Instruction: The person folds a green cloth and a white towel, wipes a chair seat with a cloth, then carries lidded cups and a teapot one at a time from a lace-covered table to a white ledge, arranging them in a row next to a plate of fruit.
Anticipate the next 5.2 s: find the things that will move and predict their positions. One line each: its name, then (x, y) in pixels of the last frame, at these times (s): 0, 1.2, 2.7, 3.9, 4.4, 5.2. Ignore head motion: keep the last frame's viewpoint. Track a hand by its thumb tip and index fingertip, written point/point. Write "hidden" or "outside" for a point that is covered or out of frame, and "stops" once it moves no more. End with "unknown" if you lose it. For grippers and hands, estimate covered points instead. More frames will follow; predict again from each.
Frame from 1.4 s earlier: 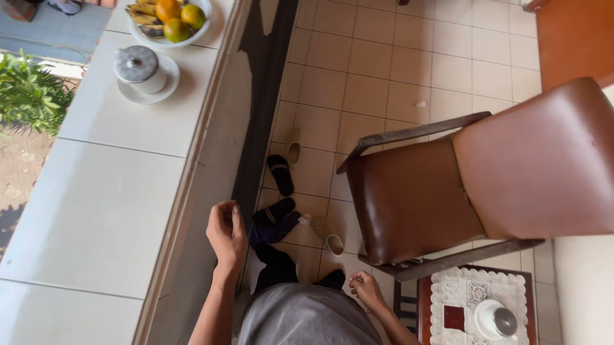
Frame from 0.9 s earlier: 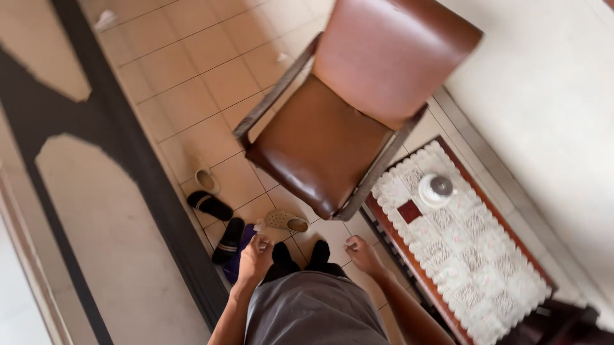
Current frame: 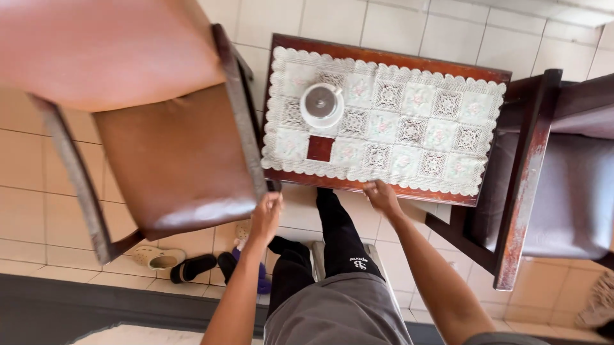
white lidded cup on saucer: (321, 105) (325, 94) outside outside outside outside
left hand: (281, 198)/(280, 199) (319, 88)/(308, 99) outside outside outside outside
right hand: (364, 186)/(368, 186) (332, 92)/(344, 91) outside outside outside outside

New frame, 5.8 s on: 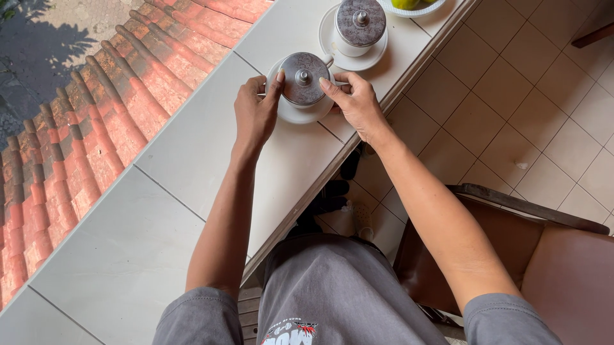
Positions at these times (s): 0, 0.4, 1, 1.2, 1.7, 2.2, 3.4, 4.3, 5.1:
left hand: (283, 74)/(267, 84) (283, 71)/(263, 69) (341, 135)/(335, 118) (399, 184)/(399, 169) (494, 102)/(483, 98) (608, 35)/(588, 42) outside outside outside
right hand: (323, 81)/(327, 79) (322, 89)/(334, 91) (427, 148)/(414, 150) (447, 168)/(433, 169) (534, 113)/(519, 114) (607, 79)/(592, 80) outside outside outside

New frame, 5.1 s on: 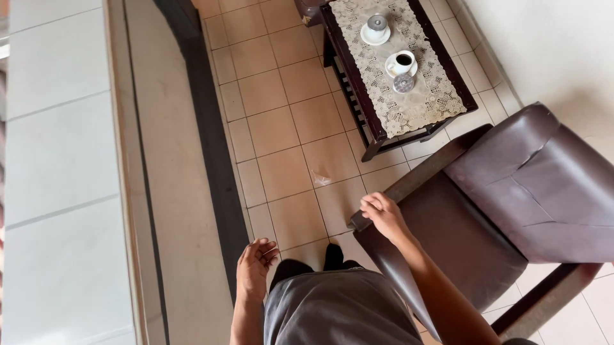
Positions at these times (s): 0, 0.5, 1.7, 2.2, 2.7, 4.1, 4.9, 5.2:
white coffee cup on saucer: (402, 64) (402, 64) (402, 64) (402, 64) (402, 64) (405, 61) (403, 50) (399, 35)
round metal lid with knob: (404, 83) (404, 83) (404, 83) (405, 84) (416, 61) (409, 53) (406, 43) (403, 26)
left hand: (254, 241)/(266, 242) (217, 115)/(226, 120) (374, 18)/(370, 26) (377, 39)/(370, 47) (375, 38)/(369, 45) (409, 39)/(397, 55) (411, 30)/(400, 37) (409, 9)/(401, 22)
right hand: (364, 203)/(363, 202) (331, 113)/(333, 115) (402, 74)/(404, 79) (402, 85)/(406, 83) (418, 63)/(418, 63) (422, 45)/(421, 61) (418, 37)/(415, 58) (416, 23)/(410, 44)

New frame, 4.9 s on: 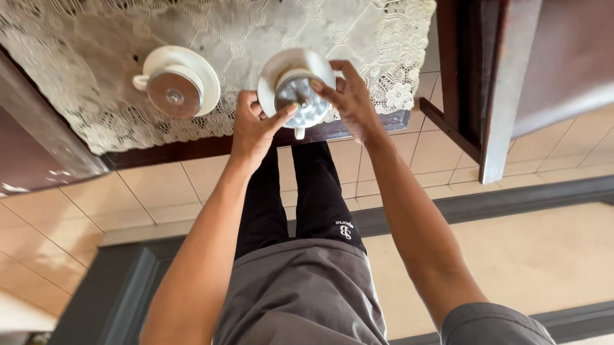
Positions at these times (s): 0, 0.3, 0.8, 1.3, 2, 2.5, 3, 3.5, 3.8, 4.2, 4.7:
white coffee cup on saucer: (298, 89) (312, 147) (360, 261) (451, 314) (559, 341) outside outside outside outside outside outside
round metal lid with knob: (302, 101) (320, 175) (380, 316) outside outside outside outside outside outside outside outside
left hand: (294, 109)/(268, 94) (309, 182)/(279, 142) (369, 308)/(360, 258) outside/(461, 317) outside/(577, 335) outside outside outside outside outside outside
right hand: (312, 86)/(325, 64) (341, 161)/(347, 134) (413, 315)/(402, 274) outside/(471, 330) outside outside outside outside outside outside outside

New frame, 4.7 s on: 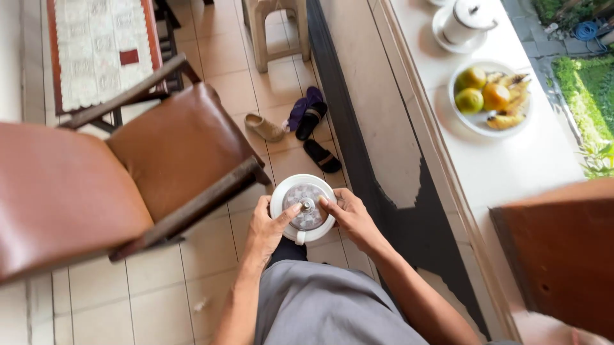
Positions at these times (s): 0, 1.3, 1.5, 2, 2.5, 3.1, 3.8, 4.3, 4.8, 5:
white coffee cup on saucer: (303, 208) outside outside outside outside outside outside stops
round metal lid with knob: (305, 206) outside outside outside outside outside outside stops
left hand: (298, 207)/(284, 200) outside outside outside outside outside outside outside (355, 2)/(350, 9) (354, 58)/(349, 62)
right hand: (323, 198)/(323, 195) outside outside outside outside outside outside outside (367, 36)/(368, 43) (353, 90)/(355, 95)

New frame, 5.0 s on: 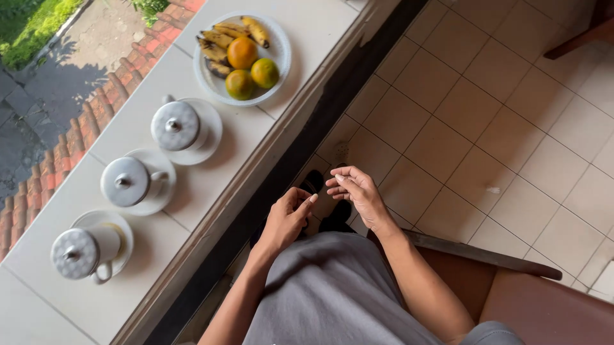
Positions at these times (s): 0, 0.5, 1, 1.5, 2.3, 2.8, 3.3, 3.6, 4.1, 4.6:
left hand: (316, 196)/(311, 202) (431, 132)/(421, 143) (511, 28)/(503, 44) outside outside outside outside outside outside outside
right hand: (341, 176)/(332, 174) (489, 170)/(478, 167) (549, 98)/(536, 96) outside outside outside outside outside outside outside

